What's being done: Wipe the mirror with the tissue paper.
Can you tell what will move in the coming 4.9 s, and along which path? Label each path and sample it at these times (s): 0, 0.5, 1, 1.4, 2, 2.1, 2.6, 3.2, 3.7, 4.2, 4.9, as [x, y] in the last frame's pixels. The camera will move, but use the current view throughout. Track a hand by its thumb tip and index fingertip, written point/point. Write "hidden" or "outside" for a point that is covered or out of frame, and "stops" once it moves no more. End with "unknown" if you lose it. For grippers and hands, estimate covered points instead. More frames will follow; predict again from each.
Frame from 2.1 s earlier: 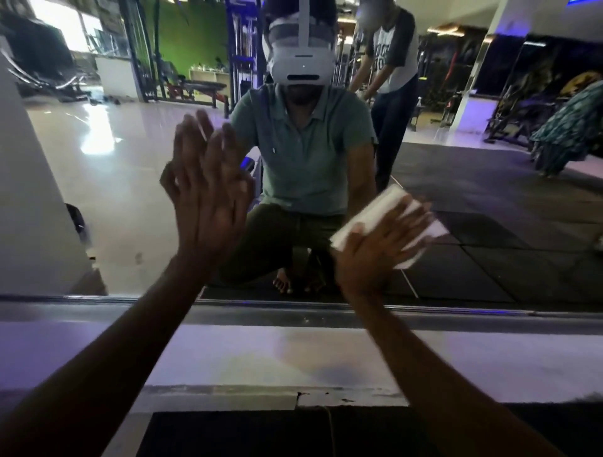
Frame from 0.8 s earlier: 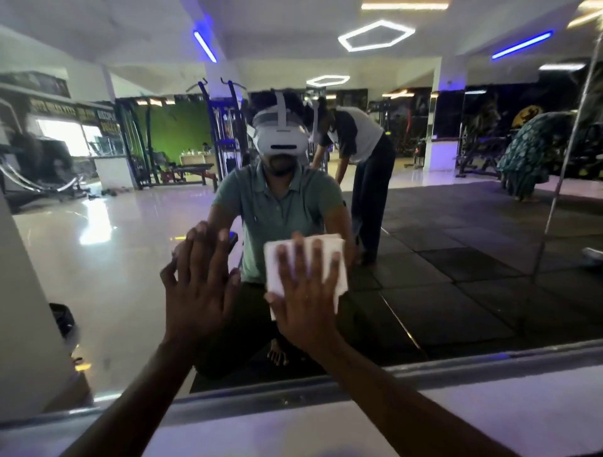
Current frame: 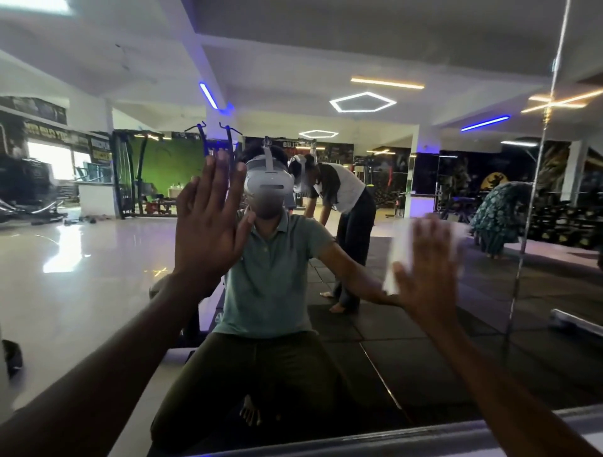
folded white tissue paper: [424, 256] [373, 273] [341, 253] [325, 174] [320, 104] [345, 104] [318, 112] [325, 50] outside [472, 3] [490, 12]
left hand: [248, 206]/[235, 163] [247, 208]/[233, 164] [247, 209]/[235, 164] [241, 190]/[235, 160] [252, 111]/[231, 60] [251, 113]/[232, 62] [247, 114]/[229, 62] [249, 116]/[229, 63] [248, 120]/[230, 62] [246, 35]/outside [244, 39]/outside
right hand: [400, 256]/[423, 220] [351, 273]/[359, 235] [318, 264]/[321, 222] [288, 180]/[306, 135] [277, 109]/[284, 57] [313, 103]/[311, 51] [287, 120]/[283, 65] [292, 59]/outside outside outside outside

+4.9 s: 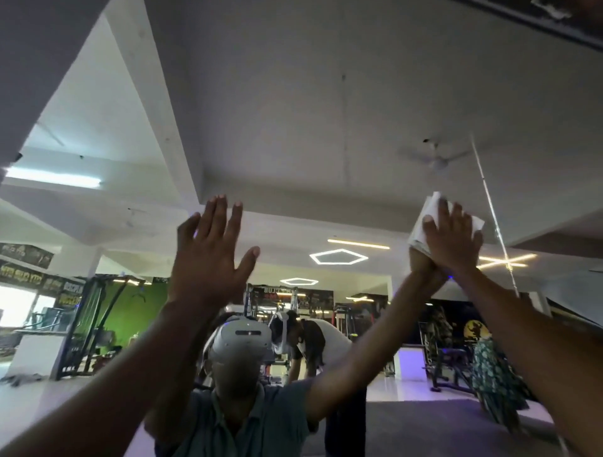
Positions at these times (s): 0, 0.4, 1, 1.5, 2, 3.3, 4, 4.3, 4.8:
folded white tissue paper: [445, 228] [385, 266] [379, 281] [348, 273] [363, 299] [244, 205] [302, 241] [182, 323] [202, 337]
left hand: [252, 246]/[233, 205] [302, 273]/[289, 230] [303, 277]/[295, 236] [299, 276]/[294, 238] [298, 279]/[295, 239] [135, 282]/[122, 224] [133, 283]/[120, 228] [122, 285]/[120, 232] [91, 308]/[91, 256]
right hand: [424, 218]/[439, 206] [362, 271]/[365, 234] [350, 286]/[362, 245] [317, 275]/[322, 236] [338, 303]/[342, 261] [217, 216]/[226, 184] [273, 252]/[287, 217] [140, 345]/[159, 284] [151, 354]/[185, 295]

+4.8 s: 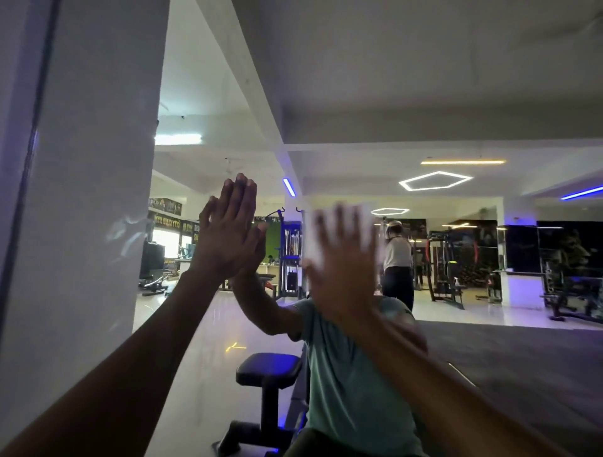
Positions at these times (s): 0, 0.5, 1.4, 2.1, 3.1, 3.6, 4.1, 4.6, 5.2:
folded white tissue paper: [341, 240] [412, 246] [356, 248] [441, 272] [412, 338] [425, 379] [406, 437] outside outside
left hand: [259, 222]/[248, 185] [258, 224]/[247, 186] [266, 267]/[260, 228] [269, 298]/[253, 253] [259, 324]/[248, 283] [321, 362]/[313, 319] [320, 391]/[311, 342] outside/[295, 448] outside/[294, 454]
right hand: [306, 253]/[323, 209] [375, 238]/[407, 201] [335, 260]/[331, 218] [406, 273]/[427, 233] [383, 341]/[396, 299] [398, 388]/[404, 339] [374, 452]/[385, 397] outside outside

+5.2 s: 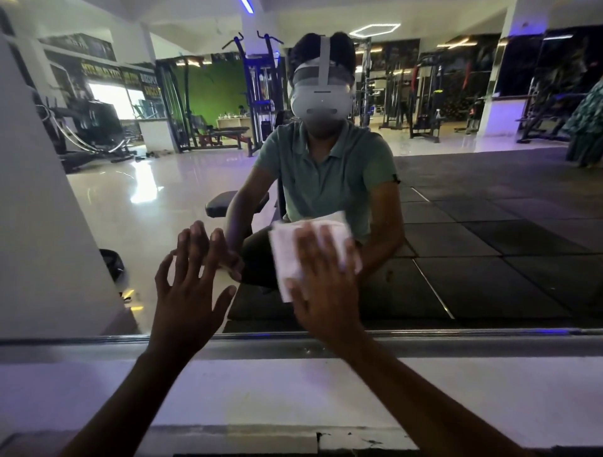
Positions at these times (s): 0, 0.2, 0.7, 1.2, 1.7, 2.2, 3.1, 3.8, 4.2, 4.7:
folded white tissue paper: [313, 254] [406, 245] [431, 281] [426, 300] [342, 307] [125, 314] [229, 307] [236, 184] [147, 151] [83, 94]
left hand: [232, 282]/[209, 235] [234, 284]/[209, 236] [239, 306]/[213, 263] [242, 314]/[209, 264] [168, 310]/[172, 263] [38, 295]/[3, 263] [34, 278]/outside outside [10, 140]/outside outside
right hand: [294, 270]/[309, 229] [381, 248]/[423, 222] [403, 283]/[454, 271] [398, 298]/[437, 298] [317, 314]/[363, 301] [101, 335]/[109, 298] [205, 316]/[245, 298] [206, 178]/[252, 151] [129, 165]/[117, 109] [68, 133]/[33, 68]

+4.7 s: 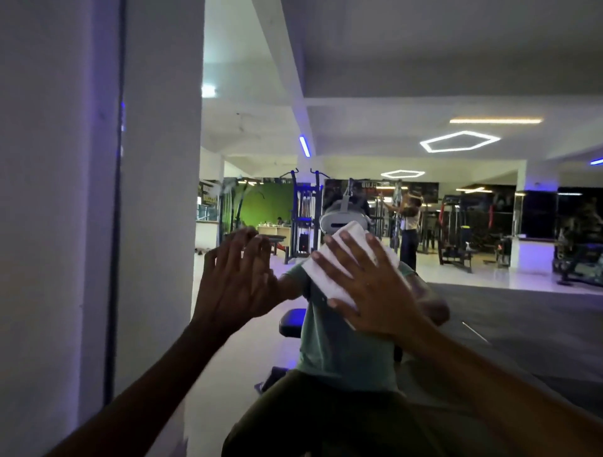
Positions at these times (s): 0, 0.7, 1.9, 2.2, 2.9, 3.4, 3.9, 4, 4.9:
folded white tissue paper: [351, 269] [422, 187] [464, 93] [353, 109] [485, 104] [443, 90] [434, 123] [477, 99] [423, 168]
left hand: [264, 265]/[256, 235] [249, 215]/[238, 177] [286, 165]/[277, 124] [288, 167]/[278, 127] [353, 132]/[343, 95] [347, 140]/[340, 98] [346, 139]/[339, 96] [345, 140]/[338, 97] [353, 149]/[343, 105]
right hand: [327, 293]/[320, 248] [388, 190]/[404, 147] [427, 83]/[461, 58] [333, 122]/[330, 82] [450, 113]/[460, 69] [410, 100]/[418, 53] [399, 139]/[404, 90] [443, 113]/[446, 66] [388, 179]/[398, 133]

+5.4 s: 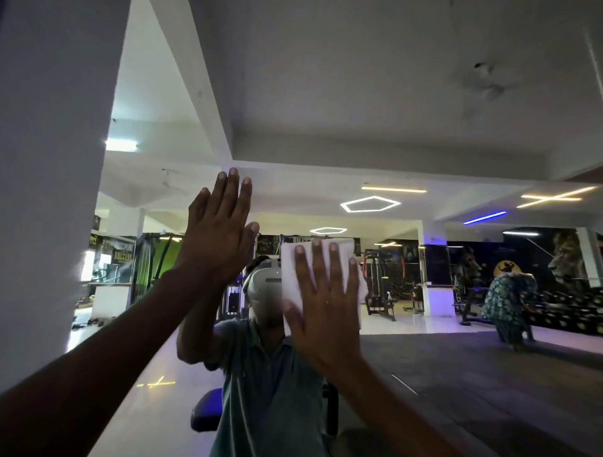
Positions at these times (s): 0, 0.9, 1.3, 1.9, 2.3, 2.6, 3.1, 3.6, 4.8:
folded white tissue paper: [322, 284] [337, 132] [225, 103] [245, 120] [216, 156] [307, 192] [212, 221] [161, 286] outside
left hand: [251, 223]/[243, 181] [141, 185]/[123, 145] [136, 182]/[119, 137] [130, 188]/[114, 142] [123, 192]/[111, 148] [123, 197]/[108, 151] [98, 202]/[100, 160] [77, 252]/[70, 207] outside/[43, 440]
right hand: [285, 290]/[303, 246] [302, 131]/[325, 110] [206, 111]/[211, 86] [219, 123]/[229, 89] [177, 164]/[197, 126] [281, 195]/[299, 161] [183, 233]/[192, 189] [124, 308]/[140, 254] outside/[152, 446]

